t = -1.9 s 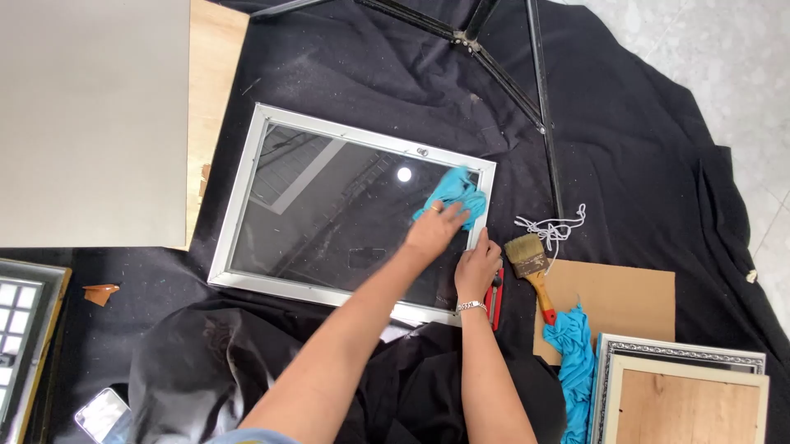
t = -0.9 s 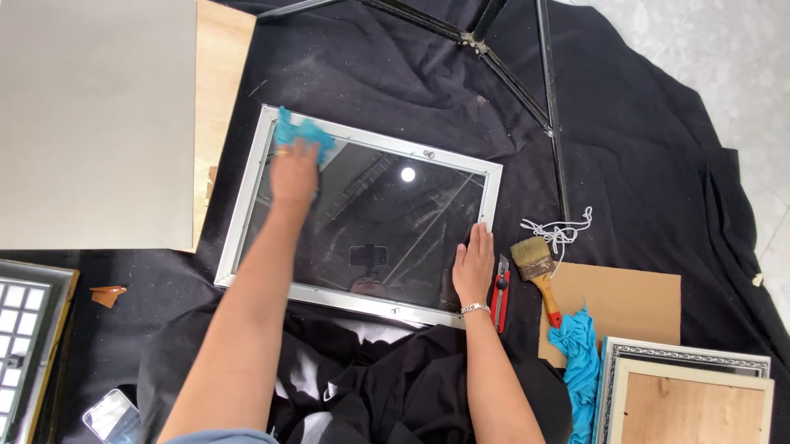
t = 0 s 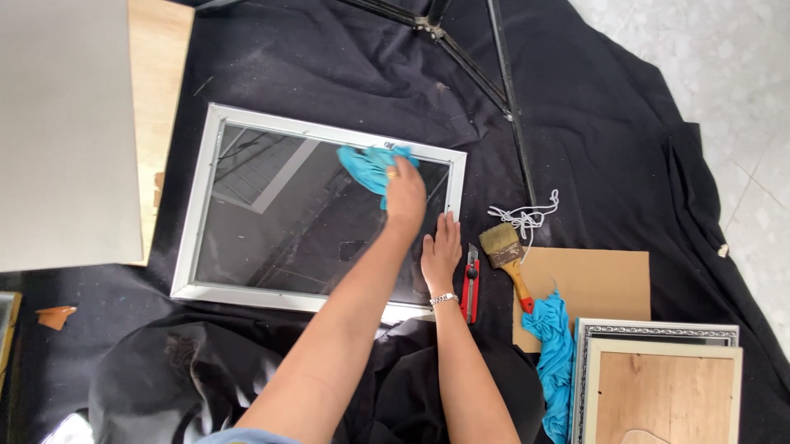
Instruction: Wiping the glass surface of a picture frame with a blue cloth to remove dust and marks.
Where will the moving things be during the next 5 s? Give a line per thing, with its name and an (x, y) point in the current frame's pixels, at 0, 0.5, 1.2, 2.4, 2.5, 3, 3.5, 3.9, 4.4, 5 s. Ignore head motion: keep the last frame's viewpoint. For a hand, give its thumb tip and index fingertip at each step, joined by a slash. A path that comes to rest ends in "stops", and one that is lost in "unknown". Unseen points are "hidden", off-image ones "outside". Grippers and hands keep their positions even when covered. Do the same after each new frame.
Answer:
blue wiping cloth: (375, 166) (415, 190) (400, 238) (362, 202) (361, 169) (324, 222) (308, 189) (294, 145) (259, 240) (267, 151)
left hand: (409, 178)/(403, 160) (422, 220)/(437, 199) (390, 247)/(403, 242) (349, 209)/(363, 204) (350, 175)/(363, 170) (302, 241)/(319, 236) (285, 196)/(306, 190) (278, 161)/(296, 152) (237, 256)/(253, 250) (252, 168)/(263, 161)
right hand: (428, 237)/(441, 213) (445, 240)/(472, 209) (448, 242)/(453, 208) (450, 243)/(452, 213) stops

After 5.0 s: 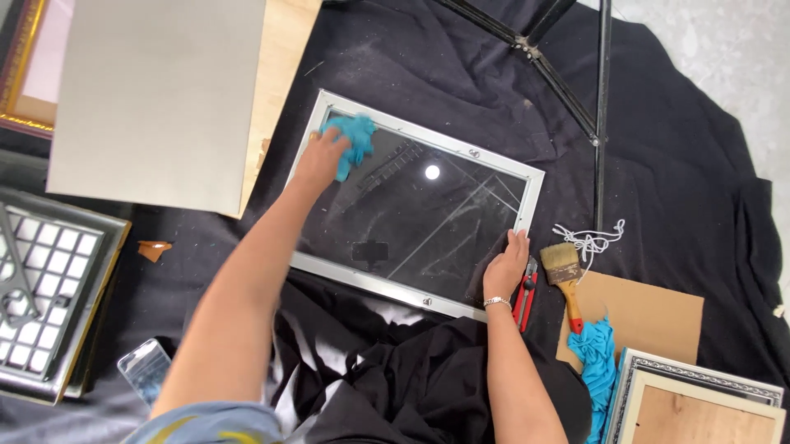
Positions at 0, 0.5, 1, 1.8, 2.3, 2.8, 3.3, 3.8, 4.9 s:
blue wiping cloth: (351, 139) (328, 206) (351, 122) (340, 153) (356, 184) (399, 180) (414, 206) (448, 196) (499, 177)
left hand: (333, 153)/(345, 147) (311, 216)/(325, 211) (337, 135)/(351, 122) (335, 165)/(345, 154) (337, 203)/(351, 203) (385, 194)/(402, 184) (398, 229)/(409, 228) (433, 202)/(449, 199) (483, 189)/(498, 175)

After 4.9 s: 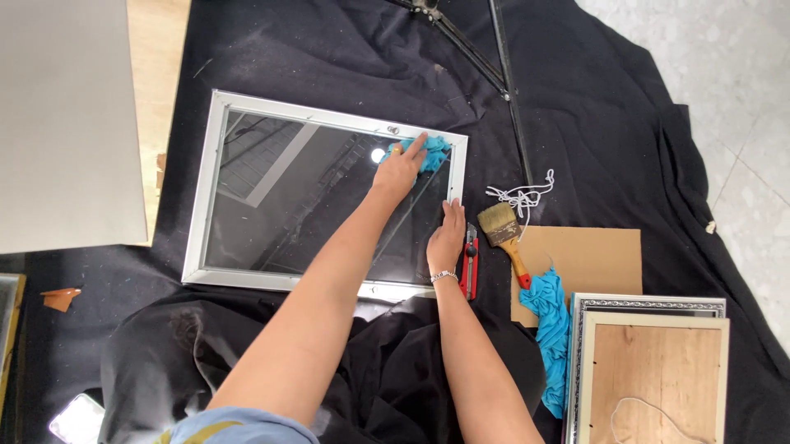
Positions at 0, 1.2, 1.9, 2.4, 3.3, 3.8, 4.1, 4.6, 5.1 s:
blue wiping cloth: (423, 153) (435, 164) (435, 178) (425, 187) (429, 172) (420, 199) (410, 272) (357, 150) (328, 262)
left hand: (411, 168)/(422, 151) (432, 182)/(444, 166) (430, 194)/(442, 178) (418, 213)/(431, 194) (419, 186)/(437, 177) (410, 227)/(426, 214) (401, 294)/(413, 288) (349, 166)/(362, 147) (316, 296)/(336, 280)
right hand: (445, 226)/(445, 200) (451, 226)/(459, 199) (452, 227)/(466, 200) (451, 227)/(468, 200) (453, 228)/(468, 201) (449, 229)/(465, 200) stops

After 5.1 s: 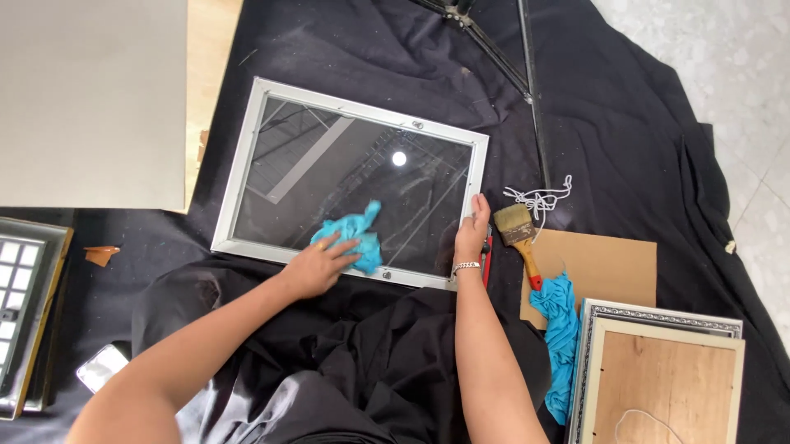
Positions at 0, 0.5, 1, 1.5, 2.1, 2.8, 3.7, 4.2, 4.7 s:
blue wiping cloth: (351, 239) (349, 140) (313, 188) (304, 153) (273, 184) (291, 110) (294, 143) (312, 172) (358, 169)
left hand: (337, 270)/(357, 257) (347, 157)/(354, 139) (321, 234)/(319, 200) (324, 181)/(312, 150) (293, 231)/(279, 192) (330, 133)/(299, 99) (329, 168)/(305, 135) (341, 220)/(325, 180) (381, 203)/(372, 167)

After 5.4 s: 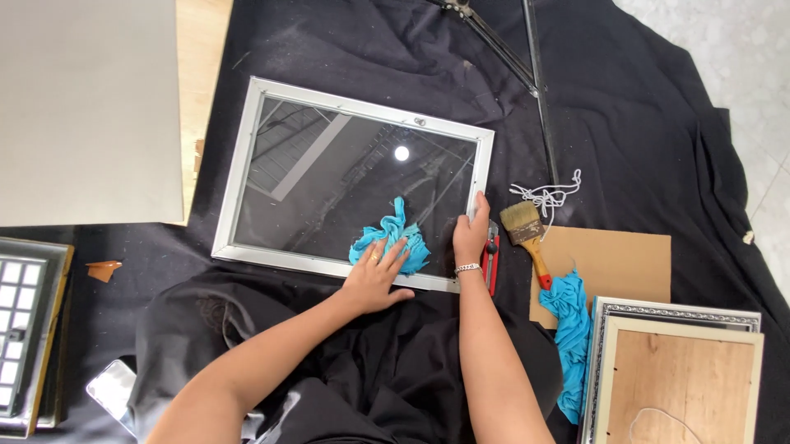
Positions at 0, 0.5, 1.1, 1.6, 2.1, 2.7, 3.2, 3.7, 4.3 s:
blue wiping cloth: (390, 243) (430, 149) (433, 229) (448, 155) (436, 186) (449, 159) (435, 230) (412, 254) (358, 241)
left hand: (413, 299)/(407, 250) (457, 177)/(448, 143) (449, 268)/(453, 237) (477, 180)/(467, 148) (458, 218)/(465, 192) (465, 185)/(474, 162) (453, 266)/(462, 241) (341, 199)/(347, 192) (222, 213)/(220, 193)
right hand: (466, 217)/(481, 188) (469, 217)/(482, 188) (483, 206)/(481, 190) (481, 206)/(482, 191) (478, 204)/(482, 190) (486, 206)/(486, 193) (493, 201)/(484, 187) (408, 222)/(416, 221) (350, 250)/(346, 241)

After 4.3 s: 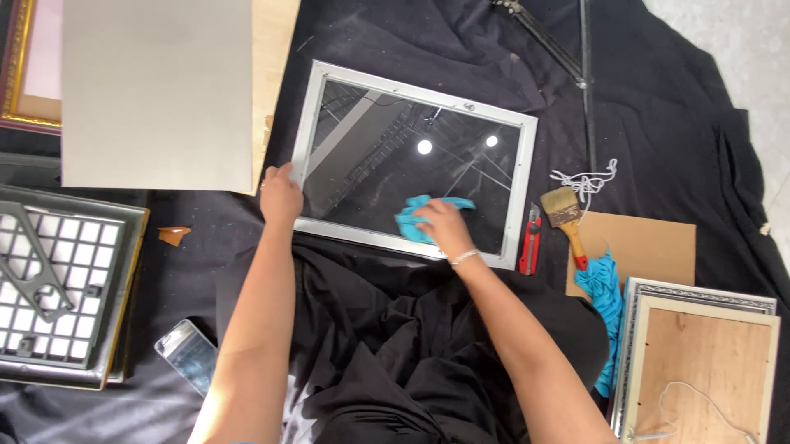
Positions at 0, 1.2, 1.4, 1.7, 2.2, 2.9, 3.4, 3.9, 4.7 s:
blue wiping cloth: (426, 217) (433, 209) (380, 196) (330, 193) (338, 195) (504, 210) (343, 169) (476, 180) (347, 149)
left hand: (293, 186)/(290, 167) (297, 180)/(292, 170) (297, 181)/(291, 169) (301, 181)/(294, 170) (305, 181)/(295, 170) (299, 180)/(293, 158) (296, 171)/(298, 160) (299, 170)/(295, 152) (306, 172)/(298, 152)
right hand: (417, 226)/(415, 217) (433, 221)/(425, 211) (365, 197)/(372, 198) (308, 201)/(308, 202) (320, 203)/(315, 202) (501, 216)/(506, 206) (330, 175)/(329, 163) (483, 179)/(484, 169) (339, 145)/(329, 130)

